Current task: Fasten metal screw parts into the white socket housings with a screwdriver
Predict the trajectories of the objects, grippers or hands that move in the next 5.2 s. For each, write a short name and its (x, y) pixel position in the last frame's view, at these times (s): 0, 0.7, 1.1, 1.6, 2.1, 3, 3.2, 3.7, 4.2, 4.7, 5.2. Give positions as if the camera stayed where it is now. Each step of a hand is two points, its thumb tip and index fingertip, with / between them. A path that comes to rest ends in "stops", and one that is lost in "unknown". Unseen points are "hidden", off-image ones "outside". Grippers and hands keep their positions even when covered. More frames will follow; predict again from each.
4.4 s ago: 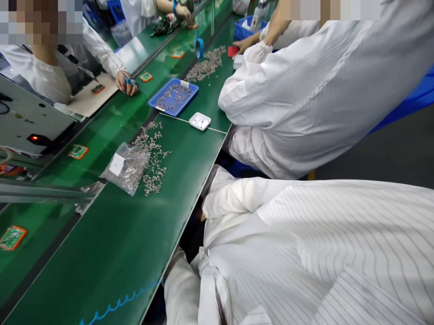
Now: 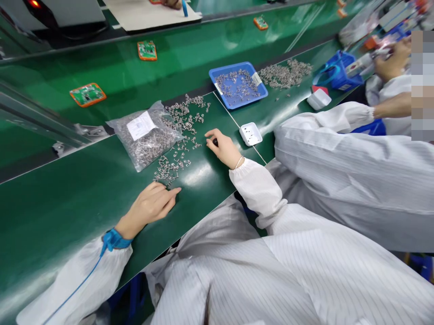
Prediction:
black-handled screwdriver: (215, 142) (216, 145) (206, 162) hidden hidden (190, 179) (189, 181) (231, 108) (235, 112) (196, 169) (197, 166)
small metal screw part: hidden hidden (189, 163) (172, 178) (173, 178) (172, 179) (172, 180) (218, 105) hidden hidden hidden
left hand: (172, 196)/(182, 191) (173, 195)/(179, 189) (173, 187)/(176, 175) (170, 179)/(173, 175) (173, 182)/(172, 171) (171, 180)/(167, 162) (173, 182)/(164, 160) (174, 183)/(173, 178) (175, 183)/(176, 176) (177, 187)/(167, 163) (178, 187)/(180, 181)
right hand: (207, 141)/(204, 138) (203, 146)/(202, 147) (190, 165)/(190, 165) (174, 183)/(174, 178) (177, 178)/(174, 176) (173, 177)/(175, 175) (173, 178)/(174, 175) (218, 105)/(219, 105) (221, 114)/(217, 108) (183, 168)/(180, 167) (230, 97)/(227, 93)

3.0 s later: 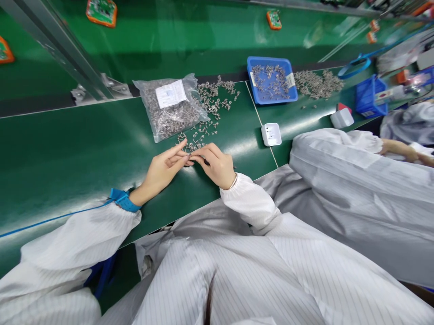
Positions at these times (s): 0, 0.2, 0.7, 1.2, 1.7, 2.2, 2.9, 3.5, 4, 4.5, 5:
black-handled screwdriver: (206, 162) (205, 164) (267, 100) (271, 105) (215, 154) (215, 152) (216, 149) (214, 148) (218, 146) (253, 118) (269, 105)
small metal screw part: (189, 158) (189, 159) (254, 93) hidden hidden hidden hidden hidden hidden hidden hidden
left hand: (191, 158)/(187, 139) (191, 161)/(184, 137) (192, 162)/(189, 157) (193, 162)/(193, 156) (195, 167)/(186, 140) (196, 166)/(195, 162) (192, 168)/(196, 169) (193, 171)/(198, 173) (193, 172)/(201, 174) (193, 173)/(201, 176) (195, 176)/(199, 177)
right hand: (191, 156)/(191, 154) (191, 157)/(190, 155) (255, 93)/(254, 93) (255, 103)/(253, 96) (203, 150)/(199, 148) (266, 89)/(263, 83) (205, 150)/(206, 145) (205, 146)/(202, 145) (206, 144)/(206, 145) (237, 113)/(235, 115) (264, 99)/(261, 99)

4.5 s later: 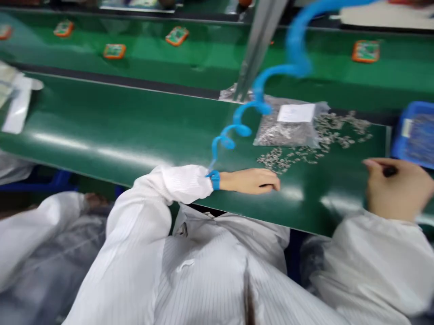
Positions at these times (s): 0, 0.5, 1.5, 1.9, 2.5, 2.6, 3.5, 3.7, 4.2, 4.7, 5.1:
black-handled screwdriver: (389, 171) (424, 166) (303, 173) (296, 177) (286, 184) (291, 184) (299, 185) (298, 184) (295, 184) (301, 180) (305, 182)
small metal screw part: hidden hidden hidden (284, 167) (275, 173) (276, 173) (278, 169) (277, 168) (279, 167) (277, 170) (280, 173)
left hand: (270, 187)/(274, 194) (273, 190)/(273, 194) (272, 189)/(272, 194) (272, 188)/(273, 194) (280, 181)/(277, 172) (280, 178)/(273, 171) (283, 171)/(273, 167) (281, 171)/(275, 169) (281, 171)/(274, 172) (280, 174)/(270, 173) (282, 173)/(270, 172)
right hand: (366, 155)/(353, 156) (419, 155)/(411, 154) (288, 168)/(288, 161) (287, 166)/(286, 165) (277, 177)/(273, 171) (277, 176)/(273, 166) (280, 173)/(277, 167) (280, 172)/(276, 167) (280, 174)/(274, 164) (284, 172)/(275, 168) (283, 175)/(282, 170)

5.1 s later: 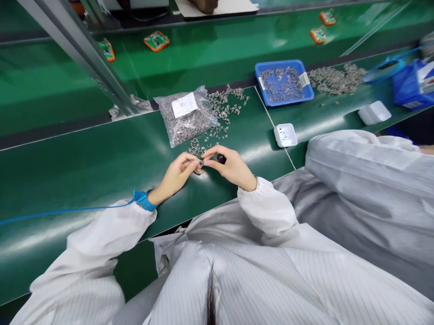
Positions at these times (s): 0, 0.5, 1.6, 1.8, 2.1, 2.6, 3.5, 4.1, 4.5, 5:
black-handled screwdriver: (221, 159) (215, 159) (207, 165) (207, 165) (214, 164) (211, 167) (221, 166) (228, 165) (214, 178) (277, 106)
small metal screw part: (201, 162) (203, 165) (199, 162) (199, 164) (200, 163) (201, 165) (200, 166) (216, 163) (206, 178) (270, 94)
left hand: (201, 161)/(197, 163) (203, 164)/(201, 164) (199, 160)/(199, 156) (201, 162)/(199, 159) (202, 165)/(197, 155) (202, 166)/(198, 160) (199, 170)/(196, 161) (196, 176)/(197, 171) (200, 179)/(206, 178) (210, 173)/(200, 153)
right hand: (204, 162)/(201, 158) (204, 167)/(207, 162) (195, 167)/(200, 166) (193, 170)/(198, 163) (202, 165)/(196, 163) (200, 170)/(202, 163) (200, 168)/(206, 168) (220, 163)/(214, 161) (207, 180)/(203, 167) (265, 106)/(264, 98)

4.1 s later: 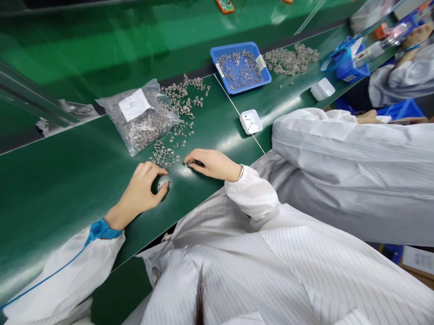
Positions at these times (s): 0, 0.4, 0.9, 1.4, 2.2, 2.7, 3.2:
white socket housing: (251, 122) (251, 122) (251, 122) (249, 122) (191, 196) (188, 189) (188, 192)
black-handled screwdriver: (198, 163) (185, 180) (233, 95) (227, 117) (210, 175) (190, 173) (170, 172)
small metal screw part: (185, 163) (177, 181) (224, 83) hidden hidden hidden hidden
left hand: (166, 181)/(167, 176) (170, 185)/(177, 182) (179, 176)/(160, 159) (175, 179)/(171, 170) (180, 202)/(180, 184) (180, 198)/(176, 182) (180, 197)/(177, 182)
right hand: (189, 163)/(183, 162) (178, 185)/(173, 171) (222, 96)/(219, 87) (253, 139)/(251, 126) (182, 170)/(185, 175) unknown

